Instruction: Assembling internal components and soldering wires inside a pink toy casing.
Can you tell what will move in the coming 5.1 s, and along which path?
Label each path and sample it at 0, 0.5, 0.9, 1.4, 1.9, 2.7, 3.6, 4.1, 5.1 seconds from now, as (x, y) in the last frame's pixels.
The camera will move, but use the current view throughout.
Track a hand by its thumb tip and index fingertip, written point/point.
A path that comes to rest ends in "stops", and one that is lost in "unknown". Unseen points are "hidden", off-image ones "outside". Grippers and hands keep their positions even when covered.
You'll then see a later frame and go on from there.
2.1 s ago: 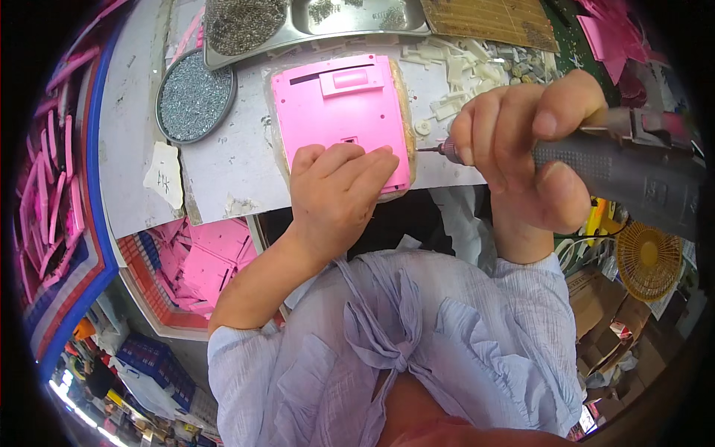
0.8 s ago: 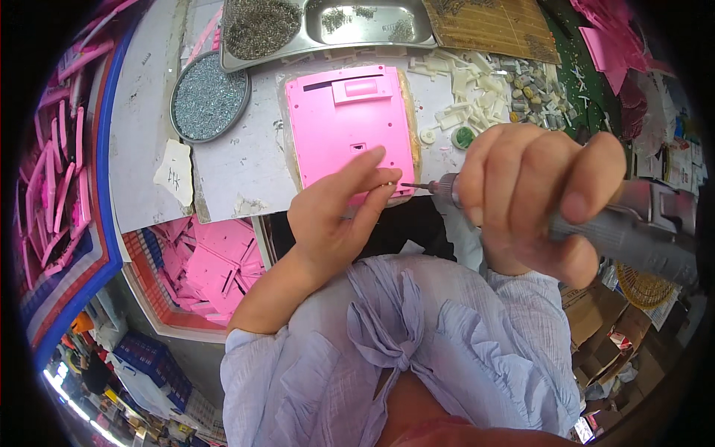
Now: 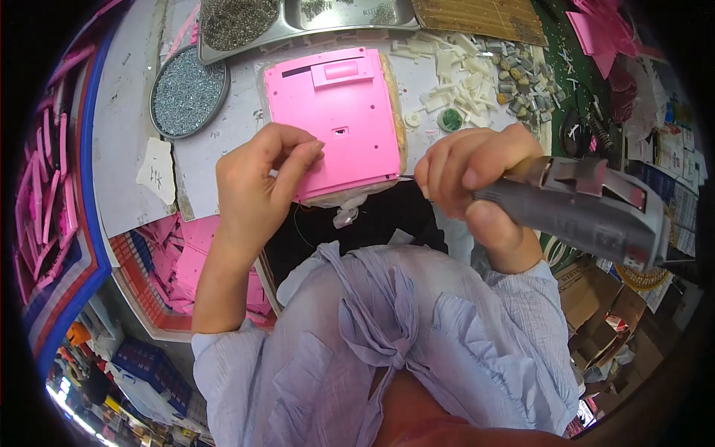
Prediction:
gray electric screwdriver: (547, 207) (547, 203) (524, 140) outside outside outside outside (145, 148) (349, 154)
closed pink toy casing: (334, 121) (330, 122) (330, 122) (333, 120) (326, 117) (317, 125) stops
left hand: (310, 148)/(303, 143) (352, 170)/(329, 165) (352, 173)/(329, 168) (351, 178)/(326, 177) (345, 167)/(327, 156) (195, 108)/(185, 102) (203, 102)/(195, 112) (284, 182)/(264, 173) (264, 177)/(250, 190)
right hand: (475, 219)/(479, 168) (436, 222)/(461, 197) (426, 162)/(454, 135) outside/(432, 7) outside (238, 0)/outside (224, 80)/(254, 60) (154, 237)/(169, 137) (256, 183)/(261, 164)

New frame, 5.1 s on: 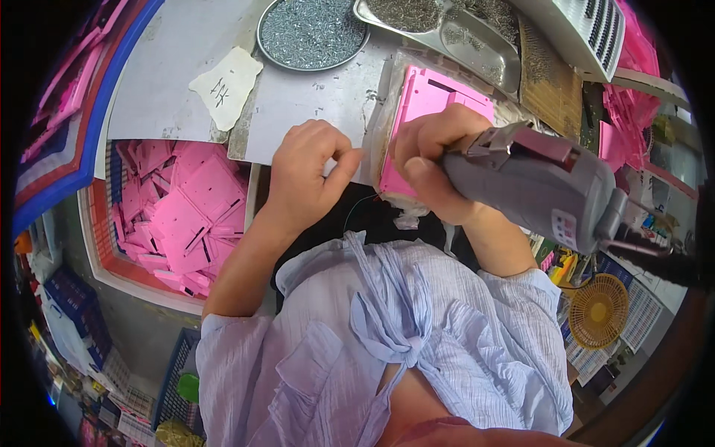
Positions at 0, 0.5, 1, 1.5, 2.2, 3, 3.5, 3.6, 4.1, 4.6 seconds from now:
gray electric screwdriver: (514, 184) (572, 191) (567, 174) (563, 171) (559, 214) (628, 230) (595, 174) (608, 194) (638, 256) (644, 213)
left hand: (359, 153)/(342, 159) (395, 173)/(394, 164) (251, 114)/(251, 107) (321, 145)/(301, 149) (390, 181)/(391, 166) (410, 177)/(435, 152) (430, 167)/(454, 145) (427, 167)/(451, 145) (433, 125)/(439, 86) (146, 236)/(140, 245)
right hand: (398, 159)/(423, 148) (539, 204)/(520, 156) (540, 175)/(523, 140) (482, 161)/(485, 138) (524, 214)/(503, 162) (591, 221)/(595, 175) (544, 138)/(545, 136) (557, 163)/(555, 161) (628, 253)/(636, 232) (614, 196)/(601, 159)

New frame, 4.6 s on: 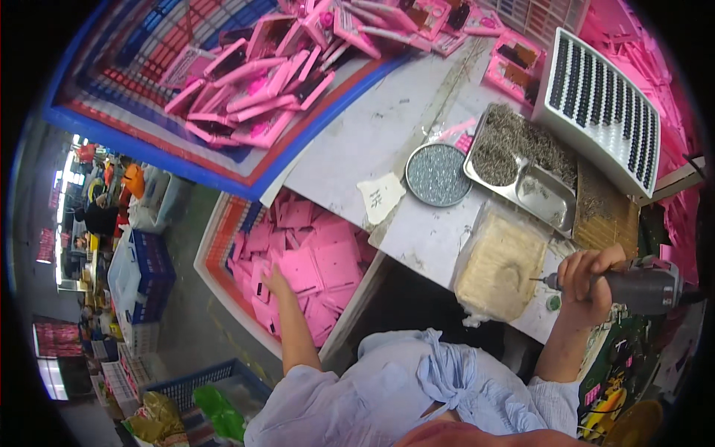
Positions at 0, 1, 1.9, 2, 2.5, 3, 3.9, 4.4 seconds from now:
gray electric screwdriver: (626, 289) (644, 203) stops
open pink toy casing with circuit board: hidden (385, 157) (505, 260) stops
left hand: (272, 262)/(262, 265) (354, 189)/(336, 189) (473, 303)/(486, 288) (468, 297)/(477, 287) (470, 304)/(471, 295) (484, 314)/(493, 299) (452, 300)/(461, 291) (434, 338)/(445, 333)
right hand: (602, 285)/(599, 263) (617, 284)/(641, 263) (530, 285)/(539, 259) (531, 285)/(540, 263) (522, 280)/(527, 256) (515, 284)/(523, 262) (464, 308)/(469, 292) (457, 302)/(467, 295)

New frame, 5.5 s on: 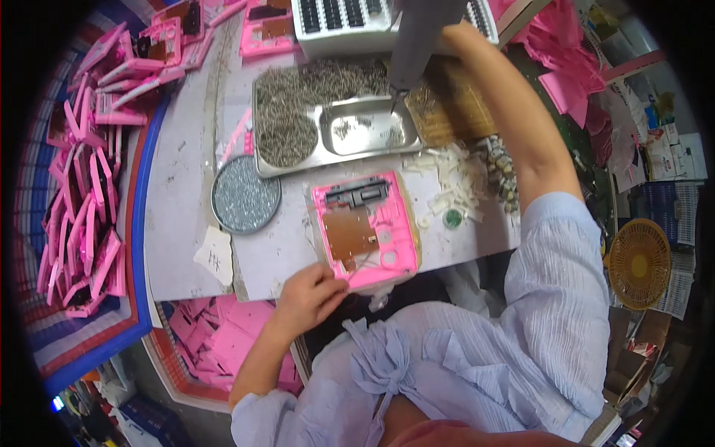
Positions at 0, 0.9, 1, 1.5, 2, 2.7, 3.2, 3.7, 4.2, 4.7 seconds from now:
white plastic latch: hidden hidden hidden hidden (462, 178) hidden hidden (412, 261) (418, 286) (450, 276)
small metal coil spring: hidden hidden hidden hidden hidden hidden hidden (389, 271) (394, 289) (423, 290)
left hand: (343, 295)/(342, 286) (346, 290)/(344, 281) (346, 291)/(344, 282) (342, 297)/(342, 283) (385, 134)/(377, 126) (366, 112)/(359, 112) (352, 108)/(337, 129) (377, 275)/(379, 265) (392, 275)/(398, 269) (389, 210)/(381, 206)
right hand: outside (399, 261)/(397, 251) (398, 262)/(398, 252) (437, 208)/(436, 201) (455, 187)/(459, 169) (373, 131)/(372, 116) (373, 137)/(375, 118) (417, 261)/(412, 246) (426, 296)/(411, 276) (451, 297)/(437, 269)

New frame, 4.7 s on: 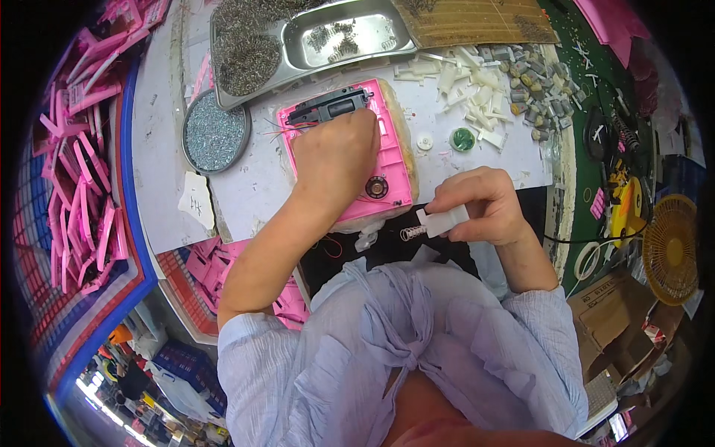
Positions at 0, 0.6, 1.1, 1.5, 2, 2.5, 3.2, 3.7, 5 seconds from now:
white plastic latch: (444, 220) (442, 206) (395, 159) (378, 161) (371, 159) (382, 159) stops
small metal coil spring: (412, 232) (408, 212) (368, 161) (362, 163) hidden hidden hidden hidden hidden
small gray part with yellow tip: hidden hidden hidden hidden hidden hidden (442, 178) (497, 168) (497, 146)
left hand: (377, 129)/(367, 125) (389, 150)/(378, 144) (351, 160)/(347, 156) (353, 162)/(348, 157) (349, 161)/(345, 160) (345, 156)/(342, 141) (442, 184)/(426, 197) outside outside
right hand: (449, 243)/(431, 207) (444, 226)/(430, 194) (411, 170)/(401, 149) (394, 168)/(382, 149) (386, 170)/(381, 160) (524, 108)/(518, 95) (459, 191)/(458, 171) (517, 170)/(514, 165) (483, 167)/(497, 132)

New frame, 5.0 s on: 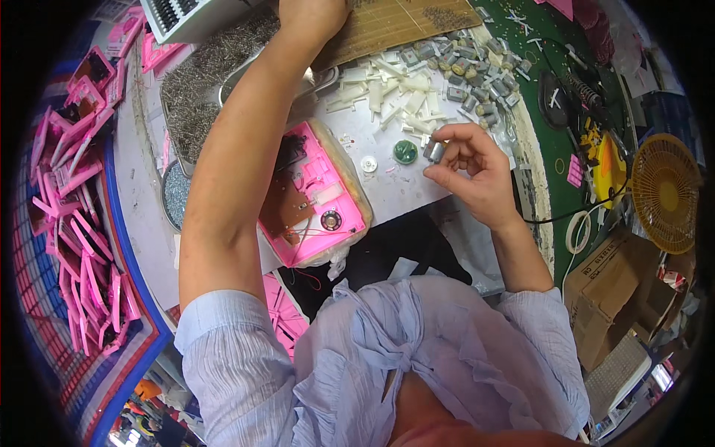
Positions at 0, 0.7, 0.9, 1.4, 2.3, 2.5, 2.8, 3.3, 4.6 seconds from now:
small gray part with yellow tip: (436, 149) (434, 144) (423, 147) (402, 165) (348, 233) (338, 241) (335, 242) (343, 232) (355, 235)
left hand: (337, 1)/(330, 5) outside (388, 38)/(383, 37) (350, 238)/(345, 227) (333, 241)/(325, 237) (333, 246)/(321, 239) (330, 245)/(318, 240) (332, 241)/(318, 235) (340, 249)/(330, 241)
right hand: (427, 174)/(432, 135) (434, 163)/(431, 135) (428, 159)/(419, 135) (399, 194)/(384, 158) (359, 245)/(335, 218) (353, 248)/(334, 238) (356, 245)/(336, 241) (353, 240)/(341, 236) (363, 250)/(349, 239)

